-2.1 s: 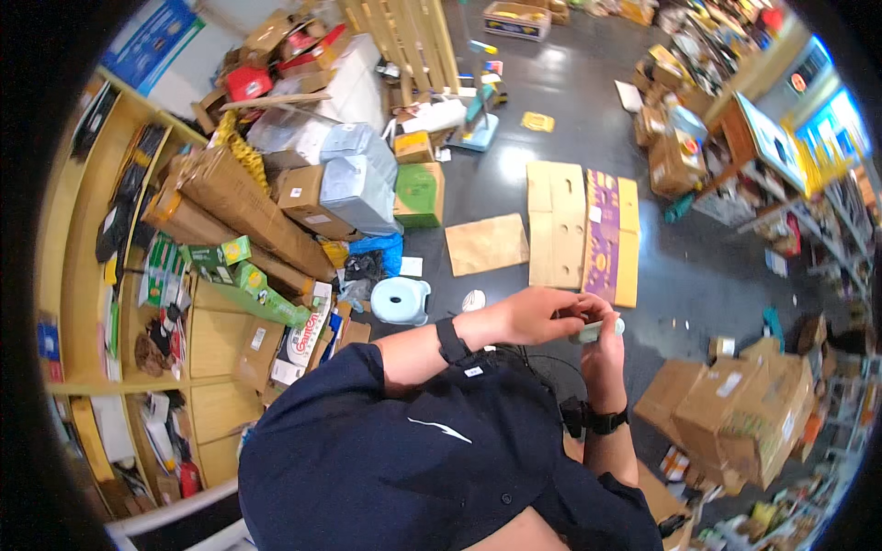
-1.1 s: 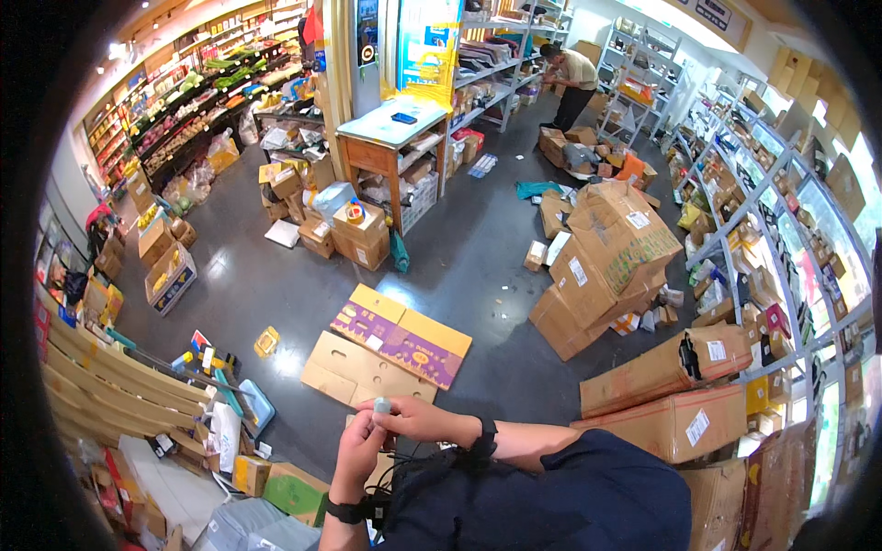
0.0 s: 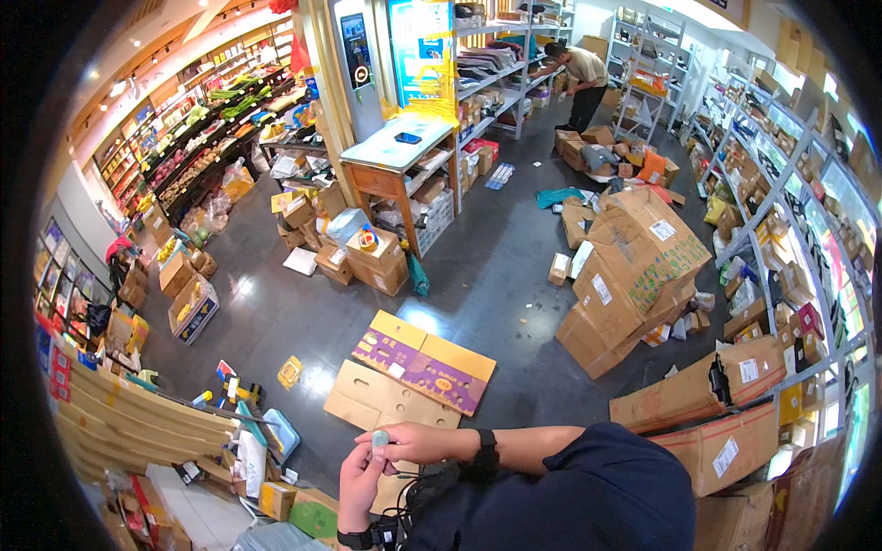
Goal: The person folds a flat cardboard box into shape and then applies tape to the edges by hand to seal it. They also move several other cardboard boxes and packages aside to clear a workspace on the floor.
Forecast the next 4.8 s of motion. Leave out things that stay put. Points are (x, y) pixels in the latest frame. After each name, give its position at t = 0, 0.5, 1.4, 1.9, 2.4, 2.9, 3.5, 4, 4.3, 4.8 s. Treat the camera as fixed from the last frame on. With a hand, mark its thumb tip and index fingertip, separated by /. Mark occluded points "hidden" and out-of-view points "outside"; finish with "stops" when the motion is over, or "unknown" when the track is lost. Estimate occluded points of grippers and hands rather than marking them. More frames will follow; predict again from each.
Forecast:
small brown cardboard mailer box: (184, 539) (184, 539) (184, 539) (184, 539) (184, 539) (184, 539) (184, 539) (185, 542) (169, 529) outside
small mint-green box cutter: (379, 441) (383, 443) (391, 447) (385, 426) (298, 455) (211, 496) (178, 520) (188, 538) (197, 547) outside
left hand: (381, 453)/(388, 449) (384, 456)/(392, 453) (393, 461)/(400, 456) (381, 462)/(380, 447) (307, 509)/(310, 503) outside/(238, 548) outside outside outside outside
right hand: (378, 453)/(359, 447) (382, 456)/(364, 451) (390, 459)/(373, 453) (380, 432)/(372, 440) (304, 465)/(301, 467) (213, 507)/(219, 509) (182, 528)/(183, 521) (195, 546)/(190, 539) (183, 529)/(177, 523) outside

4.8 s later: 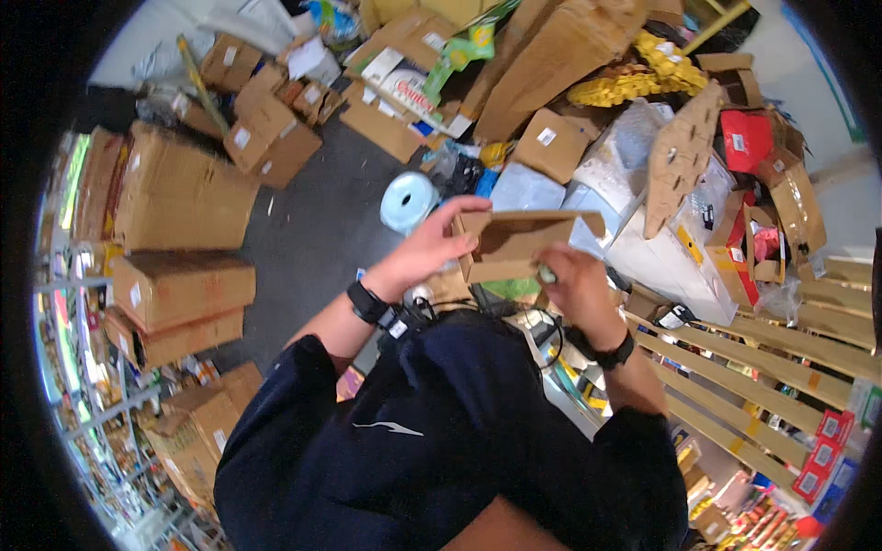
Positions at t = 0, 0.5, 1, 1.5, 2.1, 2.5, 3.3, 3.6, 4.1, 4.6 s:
small brown cardboard mailer box: (524, 244) (405, 270) (502, 264) (450, 270) (419, 268) (404, 284) (451, 293) (468, 266) (503, 259) (528, 267)
small mint-green box cutter: (547, 274) (485, 299) hidden hidden (502, 293) (515, 322) (557, 295) (556, 288) (554, 276) hidden
left hand: (477, 242)/(487, 204) (348, 270)/(365, 255) (485, 287)/(478, 257) (418, 261)/(413, 236) (402, 277)/(389, 247) (394, 275)/(405, 248) (411, 262)/(408, 244) (437, 251)/(449, 233) (473, 274)/(469, 250) (474, 306)/(468, 291)
right hand: (545, 281)/(539, 256) (484, 298)/(475, 288) (569, 303)/(560, 297) (491, 291)/(503, 271) (467, 308)/(469, 290) (482, 341)/(476, 323) (530, 296)/(519, 291) (569, 283)/(539, 277) (531, 269)/(525, 254) (554, 244)/(534, 242)

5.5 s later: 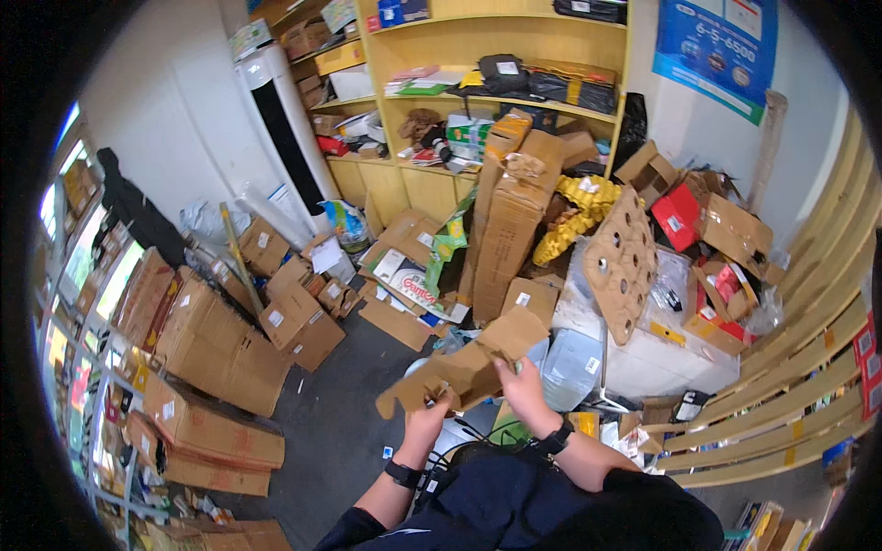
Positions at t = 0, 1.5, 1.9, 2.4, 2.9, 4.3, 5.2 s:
small brown cardboard mailer box: (462, 372) (452, 364) (427, 346) (428, 346) (441, 353) (454, 379) (481, 414)
small mint-green box cutter: hidden hidden (506, 379) (512, 372) (513, 375) hidden (535, 330)
left hand: (448, 396)/(441, 383) (404, 368)/(419, 364) (390, 363)/(394, 354) (414, 369)/(406, 353) (435, 393)/(427, 379) (429, 402)/(431, 383) (425, 401)/(434, 388)
right hand: (499, 360)/(500, 359) (524, 330)/(507, 335) (480, 385)/(481, 377) (489, 383)/(487, 372) (491, 384)/(488, 366) (486, 353)/(488, 319) (516, 352)/(508, 345)

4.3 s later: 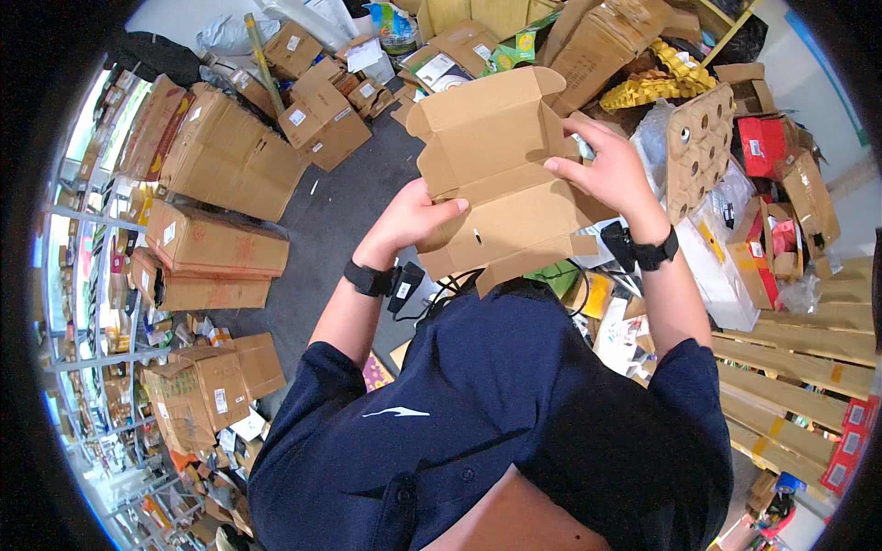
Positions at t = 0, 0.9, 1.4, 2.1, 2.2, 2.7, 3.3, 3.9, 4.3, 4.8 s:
small brown cardboard mailer box: (503, 183) (525, 235) (542, 232) (539, 156) (541, 156) (518, 155) (523, 165) (529, 189) (533, 179) (465, 165)
small mint-green box cutter: hidden (615, 159) (592, 156) hidden hidden hidden (584, 192) (578, 191) (556, 185) (529, 178)
left hand: (464, 204)/(471, 182) (461, 202)/(475, 189) (522, 244)/(540, 190) (515, 172)/(524, 156) (518, 177)/(527, 163) (518, 182)/(521, 164) (470, 146)/(516, 151) (469, 155)/(535, 165) (528, 194)/(531, 174) (461, 175)/(468, 159)
right hand: (553, 162)/(564, 126) (586, 175)/(578, 164) (566, 164)/(560, 162) (580, 181)/(586, 156) (572, 177)/(580, 156) (555, 177)/(577, 139) (557, 182)/(547, 175) (548, 178)/(539, 166) (565, 176)/(553, 170) (497, 172)/(491, 169)

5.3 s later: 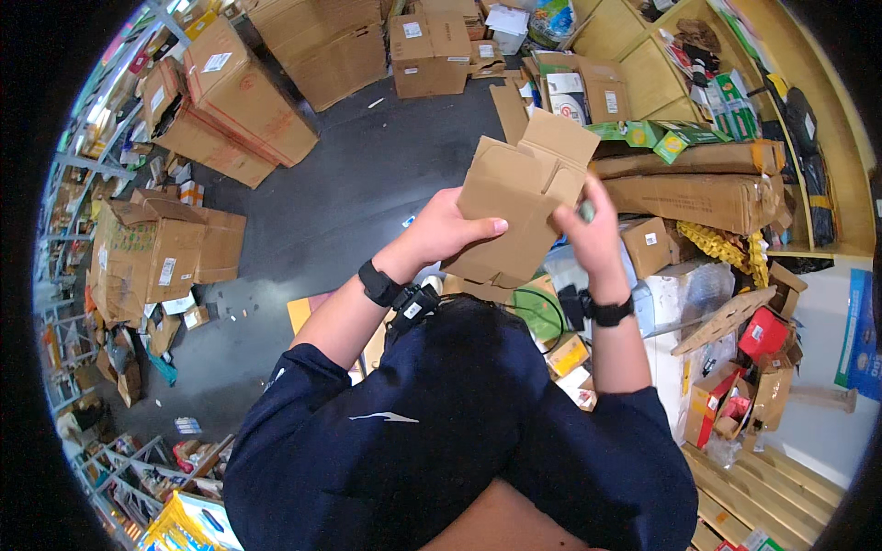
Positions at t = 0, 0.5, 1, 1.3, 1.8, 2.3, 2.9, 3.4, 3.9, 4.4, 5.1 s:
small brown cardboard mailer box: (521, 202) (508, 201) (584, 155) (574, 126) (441, 43) (396, 17) (461, 5) (472, 0) outside outside outside
small mint-green box cutter: (587, 211) (594, 169) (640, 169) (622, 138) (495, 36) (514, 22) (532, 10) hidden hidden hidden hidden
left hand: (507, 221)/(508, 198) (505, 177)/(513, 172) (586, 106)/(590, 111) (576, 53)/(581, 73) (427, 2)/(433, 4) (340, 5)/(354, 3) outside outside outside outside outside
right hand: (553, 207)/(556, 178) (560, 165)/(551, 139) (614, 157)/(610, 154) (599, 121)/(598, 123) (465, 34)/(469, 16) (485, 7)/(456, 12) (506, 2)/(509, 5) (504, 10)/(511, 9) outside outside outside

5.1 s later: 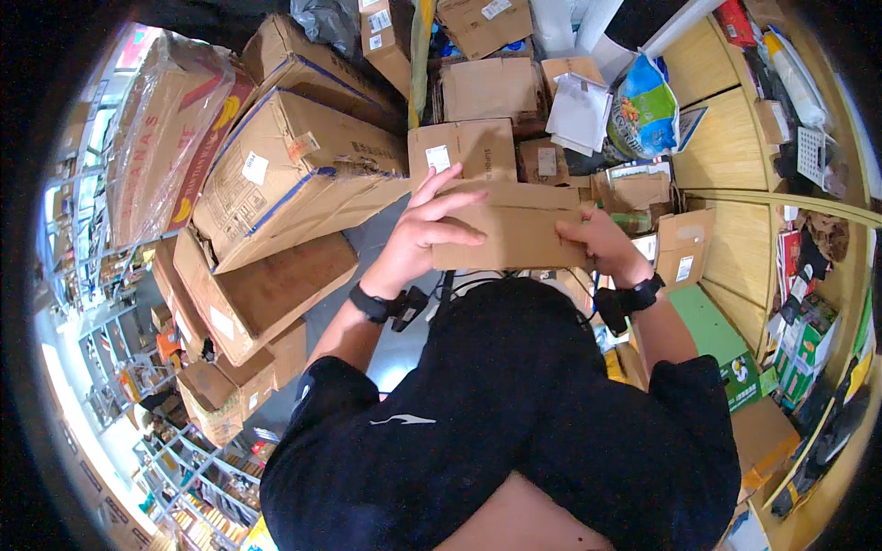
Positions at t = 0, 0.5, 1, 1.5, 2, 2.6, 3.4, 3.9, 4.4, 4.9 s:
small brown cardboard mailer box: (507, 226) (568, 132) (469, 90) (456, 87) (458, 95) (465, 102) (446, 102) hidden hidden hidden
left hand: (470, 247)/(482, 240) (461, 188)/(453, 169) (463, 196)/(434, 172) (468, 198)/(440, 173) (469, 199)/(441, 174) (459, 193)/(447, 174) (467, 200)/(441, 176) (460, 201)/(442, 190) (378, 261)/(383, 270) (425, 348)/(430, 348)
right hand: (557, 225)/(548, 218) (601, 146)/(604, 140) (484, 89)/(489, 91) (455, 91)/(465, 88) (450, 113)/(460, 104) (468, 110)/(467, 109) (440, 106)/(447, 100) (545, 167)/(553, 173) (575, 224)/(576, 216) (509, 196)/(508, 190)

